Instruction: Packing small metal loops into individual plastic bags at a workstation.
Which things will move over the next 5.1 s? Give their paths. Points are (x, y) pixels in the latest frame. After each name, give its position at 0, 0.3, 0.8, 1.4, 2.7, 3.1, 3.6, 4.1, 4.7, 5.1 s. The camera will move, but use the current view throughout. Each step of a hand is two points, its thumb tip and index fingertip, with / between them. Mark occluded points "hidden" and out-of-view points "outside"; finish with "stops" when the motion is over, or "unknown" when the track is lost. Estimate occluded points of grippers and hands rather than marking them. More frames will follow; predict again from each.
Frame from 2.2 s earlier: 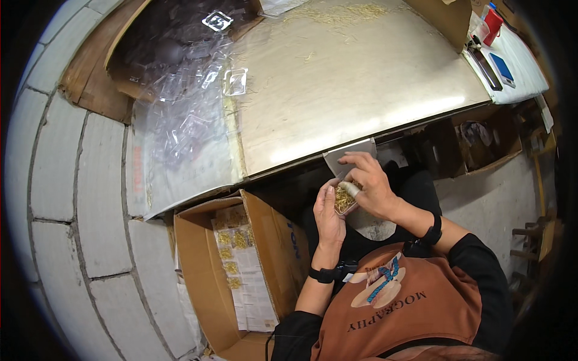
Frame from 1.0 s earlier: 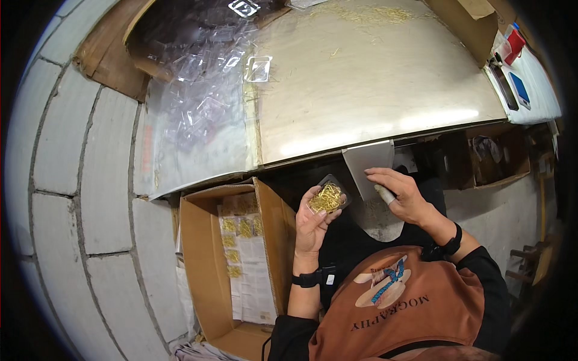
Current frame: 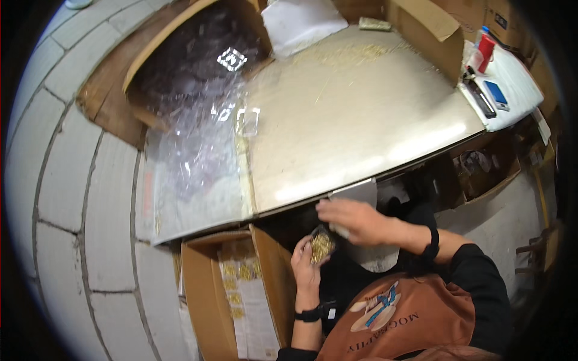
clear plastic blister tray: (321, 246) (327, 256) (335, 261) (356, 248) (273, 256) (250, 287) (274, 292) hidden hidden hidden
clear plastic blister tray: hidden hidden hidden hidden hidden hidden hidden hidden (236, 117) (295, 205)
pile of small gold metal loops: (359, 52) (359, 52) (359, 52) (359, 52) (359, 52) (359, 52) (359, 52) (359, 54) (351, 114) (347, 121)
left hand: (309, 243)/(312, 237) (319, 252)/(319, 247) (319, 254)/(332, 251) (341, 236)/(353, 236) (243, 254)/(263, 246) (238, 291)/(242, 287) (264, 295)/(261, 292) (232, 172)/(231, 170) (243, 122)/(240, 120) (285, 194)/(278, 190)
right hand: (336, 226)/(322, 213) (324, 109)/(315, 95) (286, 122)/(281, 107) (356, 135)/(345, 123) (379, 228)/(371, 223) (384, 225)/(377, 220) (371, 217)/(358, 208) (372, 52)/(381, 42) (362, 130)/(353, 113) (358, 149)/(349, 128)

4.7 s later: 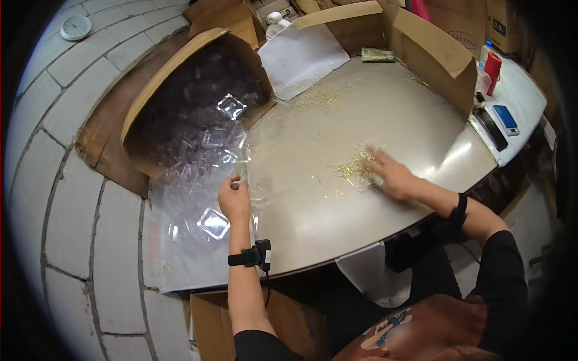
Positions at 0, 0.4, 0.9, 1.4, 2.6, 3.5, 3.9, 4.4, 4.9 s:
clear plastic blister tray: (238, 177) (301, 269) (360, 300) (374, 292) (352, 301) (352, 308) (354, 298) (360, 302) (354, 304)
pile of small gold metal loops: (358, 171) (353, 179) (344, 195) (374, 291) (349, 304) (351, 310) (353, 298) (359, 301) (354, 304)
left hand: (245, 182)/(242, 180) (291, 260)/(284, 255) (347, 291)/(355, 286) (361, 279)/(374, 277) (337, 289)/(352, 284) (340, 292)/(350, 283) (341, 297)/(348, 285) stops
right hand: (369, 186)/(360, 167) (365, 206)/(355, 184) (336, 228)/(335, 205) (404, 282)/(395, 275) (362, 318)/(352, 299) (367, 311)/(351, 301) (379, 291)/(372, 280) (372, 289)/(373, 289) (371, 304)/(367, 295)

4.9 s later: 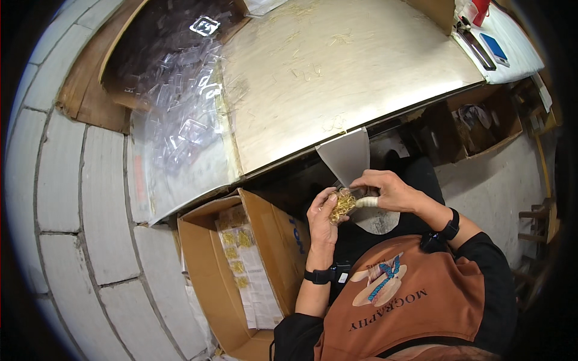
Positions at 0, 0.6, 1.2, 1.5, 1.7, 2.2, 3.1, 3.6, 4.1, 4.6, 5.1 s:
clear plastic blister tray: (341, 204) (346, 208) (343, 203) (338, 202) (341, 202) (344, 203) hidden hidden (337, 206) (343, 213) (349, 214)
pile of small gold metal loops: (341, 205) (345, 213) (343, 203) (338, 202) (341, 202) (344, 204) hidden hidden (337, 206) (341, 217) (349, 214)
left hand: (331, 194)/(336, 189) (338, 195)/(342, 188) (320, 196)/(334, 186) (339, 201)/(335, 188) (339, 200)/(334, 188) (344, 200)/(342, 190) (306, 195)/(341, 180) (310, 192)/(346, 178) (306, 197)/(333, 190) (329, 198)/(336, 195) (334, 199)/(349, 202)
right hand: (359, 202)/(354, 192) (355, 202)/(350, 195) (358, 188)/(356, 191) (356, 191)/(356, 194) (358, 194)/(359, 194) (359, 201)/(356, 184) (330, 221)/(314, 187) (330, 218)/(315, 183) (367, 211)/(353, 190) (354, 229)/(341, 210) (347, 147)/(336, 126)

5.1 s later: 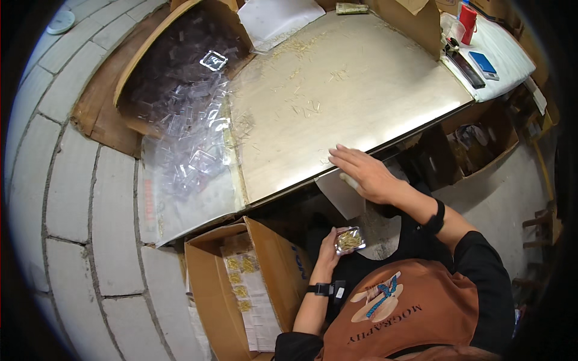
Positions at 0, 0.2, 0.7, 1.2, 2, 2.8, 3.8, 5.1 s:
clear plastic blister tray: (349, 240) (362, 224) (353, 236) (345, 231) (351, 232) (239, 289) hidden hidden
pile of small gold metal loops: (349, 240) (362, 223) (353, 236) (343, 233) (351, 232) (239, 289) hidden hidden
pile of small gold metal loops: (298, 48) (298, 48) (298, 48) (298, 48) (298, 48) (298, 48) (298, 48) (323, 106)
left hand: (334, 227)/(348, 229) (345, 210)/(358, 209) (336, 223)/(352, 225) (332, 219)/(342, 216) (333, 220)/(345, 213) (235, 292)/(237, 286) (223, 235)/(221, 230) (245, 133)/(244, 130)
right hand: (342, 178)/(332, 159) (337, 175)/(325, 161) (382, 217)/(371, 211) (361, 243)/(348, 229) (357, 233)/(346, 213) (351, 217)/(326, 201) (367, 43)/(370, 38) (324, 95)/(325, 78)

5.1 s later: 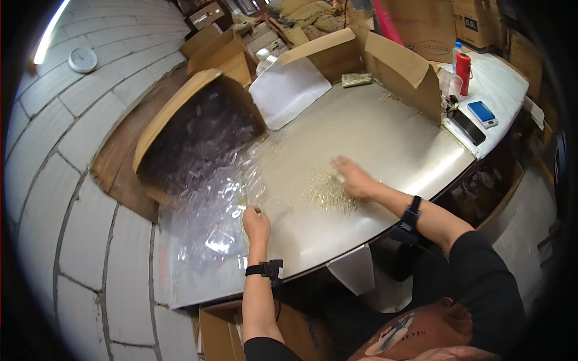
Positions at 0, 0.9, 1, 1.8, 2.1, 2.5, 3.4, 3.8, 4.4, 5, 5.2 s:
clear plastic blister tray: (254, 204) (369, 299) (371, 296) (369, 301) (360, 309) (343, 309) (362, 304) (373, 293) (363, 307) (358, 305) (355, 303)
pile of small gold metal loops: (331, 191) (322, 226) (329, 236) (366, 303) (357, 311) (339, 313) (357, 304) (371, 295) (361, 309) (358, 308) (354, 306)
left hand: (259, 215)/(258, 212) (350, 286)/(364, 283) (351, 283)/(367, 280) (352, 292)/(366, 289) (346, 302)/(358, 296) (334, 306)/(341, 296) (345, 296)/(357, 293) (356, 282)/(366, 278) (352, 306)/(361, 298) (357, 303)/(356, 291) (343, 300)/(350, 291)
right hand: (332, 179)/(333, 160) (325, 247)/(323, 225) (338, 255)/(332, 235) (388, 295)/(372, 289) (379, 313)/(363, 303) (359, 313)/(347, 305) (332, 229)/(323, 216) (345, 277)/(332, 261) (382, 297)/(375, 290) (359, 295)/(356, 293) (364, 290)/(358, 286)

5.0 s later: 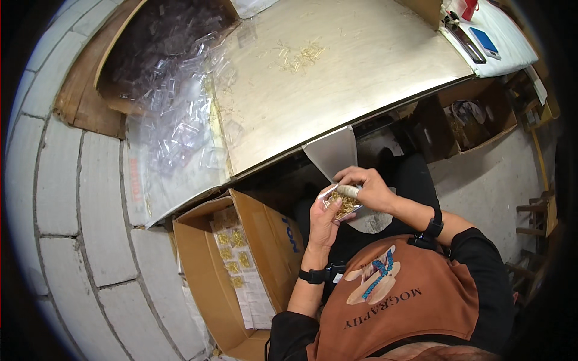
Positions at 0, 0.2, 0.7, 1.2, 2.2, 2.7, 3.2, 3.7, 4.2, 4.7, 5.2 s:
clear plastic blister tray: (341, 203) (337, 200) (342, 201) (341, 198) (328, 192) (306, 197) (253, 228) (229, 241) (239, 243) hidden hidden
pile of small gold metal loops: (341, 203) (337, 200) (342, 201) (341, 199) (327, 193) (305, 198) (253, 237) (230, 248) (237, 247) hidden hidden
left hand: (340, 200)/(338, 186) (324, 194)/(332, 185) (326, 190)/(335, 186) (324, 186)/(337, 182) (302, 189)/(320, 180) (275, 196)/(295, 184) (229, 226)/(245, 210) (212, 244)/(224, 227) (239, 248)/(236, 228) (205, 253)/(226, 223) (205, 254)/(229, 223)
right hand: (343, 190)/(339, 187) (348, 184)/(341, 179) (345, 178)/(342, 178) (342, 189)/(333, 179) (353, 174)/(344, 159) (323, 190)/(318, 173) (270, 248)/(239, 226) (255, 258)/(226, 243) (262, 259)/(237, 245) (230, 266)/(203, 246) (226, 260)/(201, 241)

